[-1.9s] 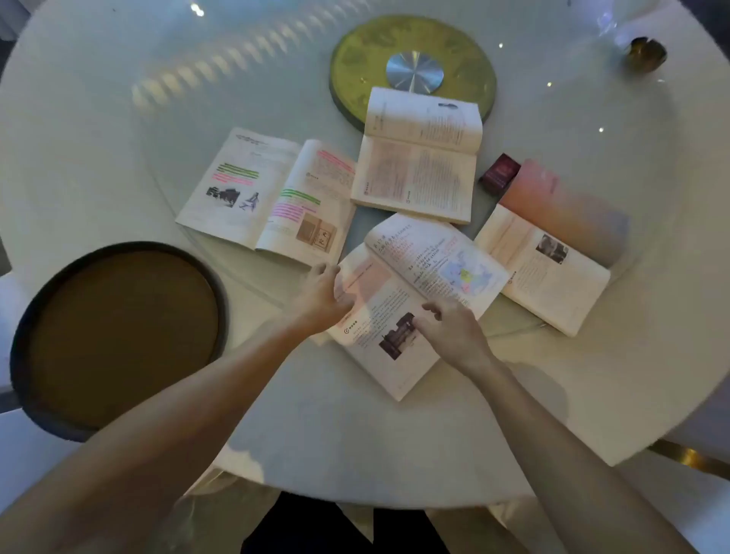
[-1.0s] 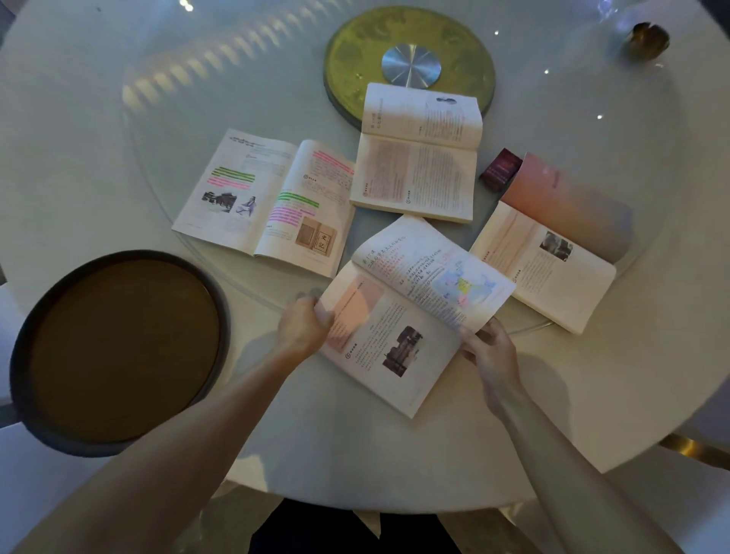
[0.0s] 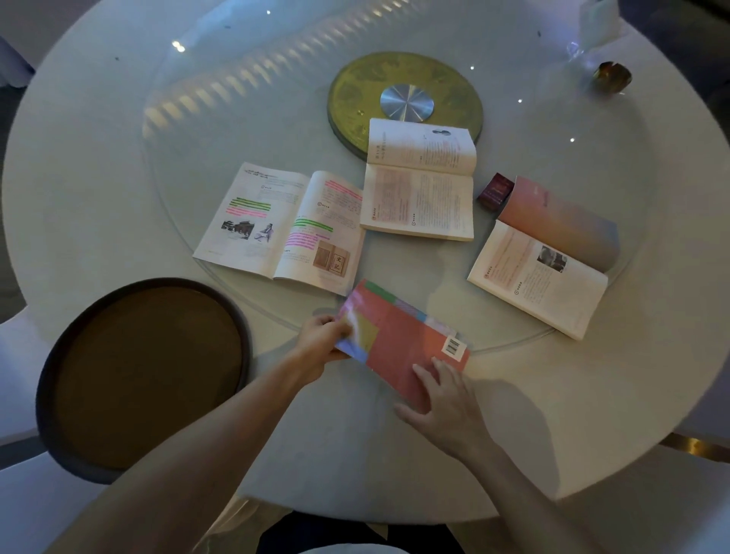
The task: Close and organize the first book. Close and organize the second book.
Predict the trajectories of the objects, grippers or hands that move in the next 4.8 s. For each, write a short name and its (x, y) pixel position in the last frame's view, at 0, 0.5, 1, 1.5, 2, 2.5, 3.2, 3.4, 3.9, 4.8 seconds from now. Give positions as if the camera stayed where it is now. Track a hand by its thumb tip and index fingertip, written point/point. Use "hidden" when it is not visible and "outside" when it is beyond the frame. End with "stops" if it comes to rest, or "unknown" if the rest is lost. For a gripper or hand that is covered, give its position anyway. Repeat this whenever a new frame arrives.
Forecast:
world history textbook with ship cover: (399, 340) (414, 310) (412, 332) (388, 335) stops
world history book with tan cover: (547, 256) (547, 256) (547, 256) (547, 256) (554, 253) (557, 260) (545, 270) (539, 276) (551, 276) (449, 306)
left hand: (348, 332)/(349, 330) (356, 293)/(361, 306) (393, 338)/(387, 329) (437, 294)/(423, 285) (506, 261)/(480, 259) (498, 265)/(492, 270) (493, 256)/(469, 258) (496, 267)/(483, 265) (524, 257)/(523, 250) (407, 307)/(401, 299)
right hand: (398, 405)/(418, 366) (440, 355)/(435, 341) (456, 343)/(451, 343) (500, 317)/(490, 317) (580, 315)/(583, 315) (614, 315)/(617, 297) (618, 262)/(605, 270) (589, 284)/(591, 287) (580, 274)/(597, 261) (482, 293)/(472, 292)

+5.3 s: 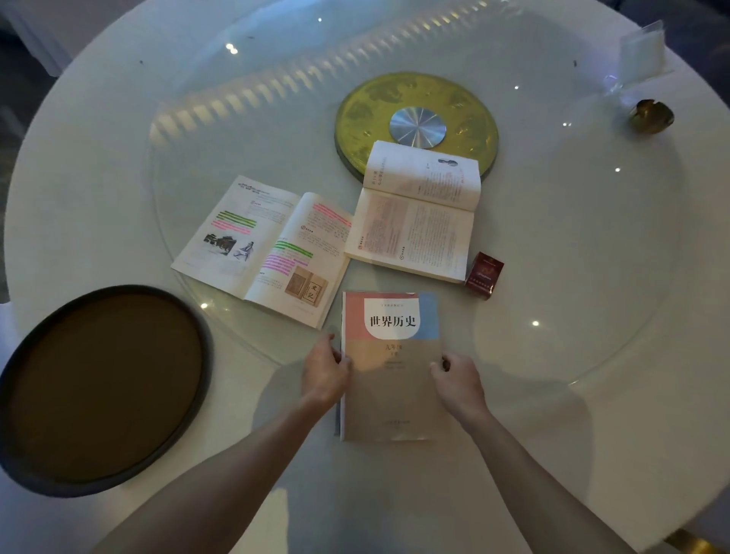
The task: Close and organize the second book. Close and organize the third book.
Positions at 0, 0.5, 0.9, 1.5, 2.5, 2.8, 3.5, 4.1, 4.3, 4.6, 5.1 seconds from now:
Chinese history textbook with horse chariot cover: (271, 251) (271, 251) (270, 248) (271, 249) (273, 282) (289, 285) (311, 298) (388, 342) (394, 359) (396, 366) (390, 367)
left hand: (347, 355)/(339, 336) (344, 349)/(344, 338) (290, 299)/(279, 269) (268, 300)/(268, 269) (232, 316)/(198, 305) (265, 281)/(268, 286) (282, 299)/(296, 292) (348, 341)/(354, 336) (352, 361)/(352, 354) (350, 382)/(351, 371) (357, 365)/(358, 365)
right hand: (438, 367)/(440, 380) (431, 366)/(436, 379) (358, 307)/(370, 293) (312, 280)/(320, 285) (294, 299)/(290, 298) (296, 294)/(293, 291) (331, 312)/(334, 313) (423, 357)/(423, 354) (431, 370)/(432, 368) (439, 380)/(434, 378) (432, 371)/(437, 386)

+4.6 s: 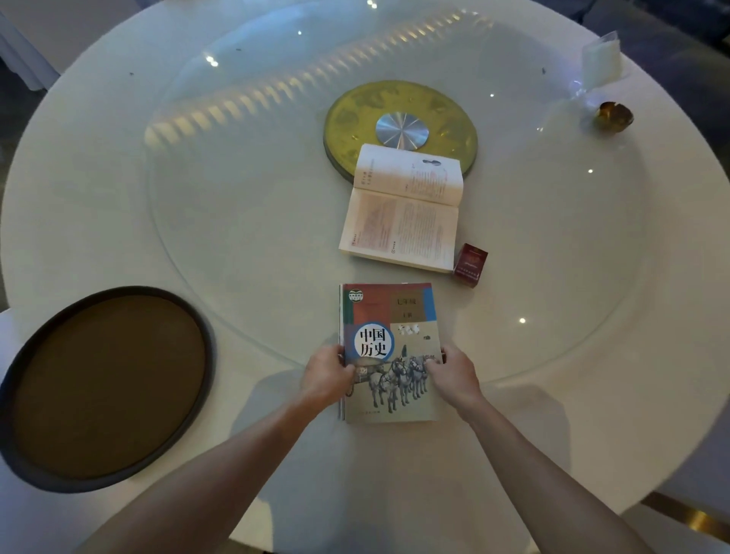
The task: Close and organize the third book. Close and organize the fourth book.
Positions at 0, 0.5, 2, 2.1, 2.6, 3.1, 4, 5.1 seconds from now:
Chinese history textbook with horse chariot cover: (391, 353) (387, 353) (385, 338) (385, 338) (385, 338) (385, 338) (385, 338) hidden
Chinese history textbook with golden relief cover: (404, 207) (404, 207) (402, 208) (402, 209) (399, 235) (400, 241) (397, 212) (387, 332)
left hand: (349, 367)/(349, 358) (356, 351)/(356, 352) (363, 190)/(362, 171) (355, 186)/(357, 176) (352, 192)/(351, 196) (359, 213)/(348, 213) (348, 183)/(349, 198) (348, 314)/(356, 298)
right hand: (433, 361)/(428, 361) (425, 354)/(431, 366) (455, 189)/(457, 183) (463, 189)/(461, 189) (460, 211)/(453, 208) (443, 223)/(462, 212) (435, 200)/(442, 201) (426, 349)/(421, 352)

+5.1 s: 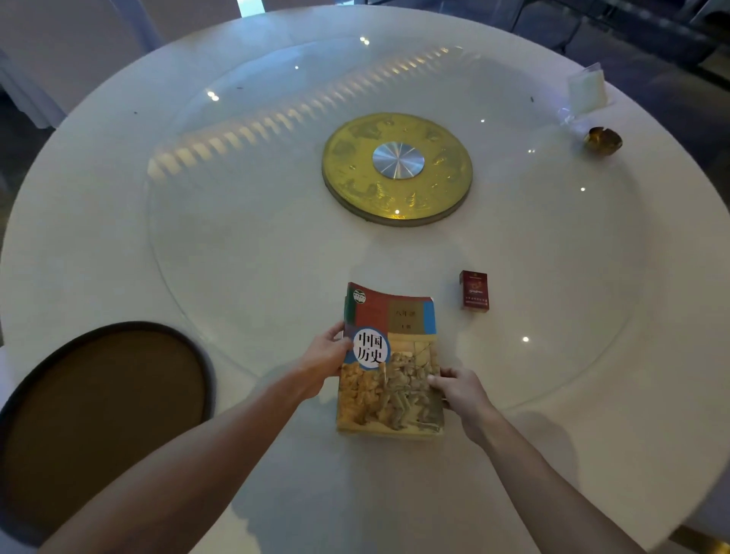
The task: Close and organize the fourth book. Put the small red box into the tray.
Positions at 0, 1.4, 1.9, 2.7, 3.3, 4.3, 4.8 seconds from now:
Chinese history textbook with golden relief cover: (390, 361) (389, 365) (390, 364) (391, 333) stops
small red box: (474, 290) (474, 290) (474, 290) (474, 290) (474, 286) (303, 299) (154, 385)
left hand: (350, 345)/(358, 327) (361, 359)/(356, 353) (354, 358)/(351, 356) (361, 316)/(347, 314) (463, 268)/(464, 257) (294, 285)/(292, 279) (138, 395)/(131, 394)
right hand: (431, 379)/(426, 381) (427, 361)/(426, 374) (428, 363)/(424, 375) (431, 327)/(430, 332) (457, 303)/(485, 295) (319, 301)/(315, 307) (167, 388)/(174, 388)

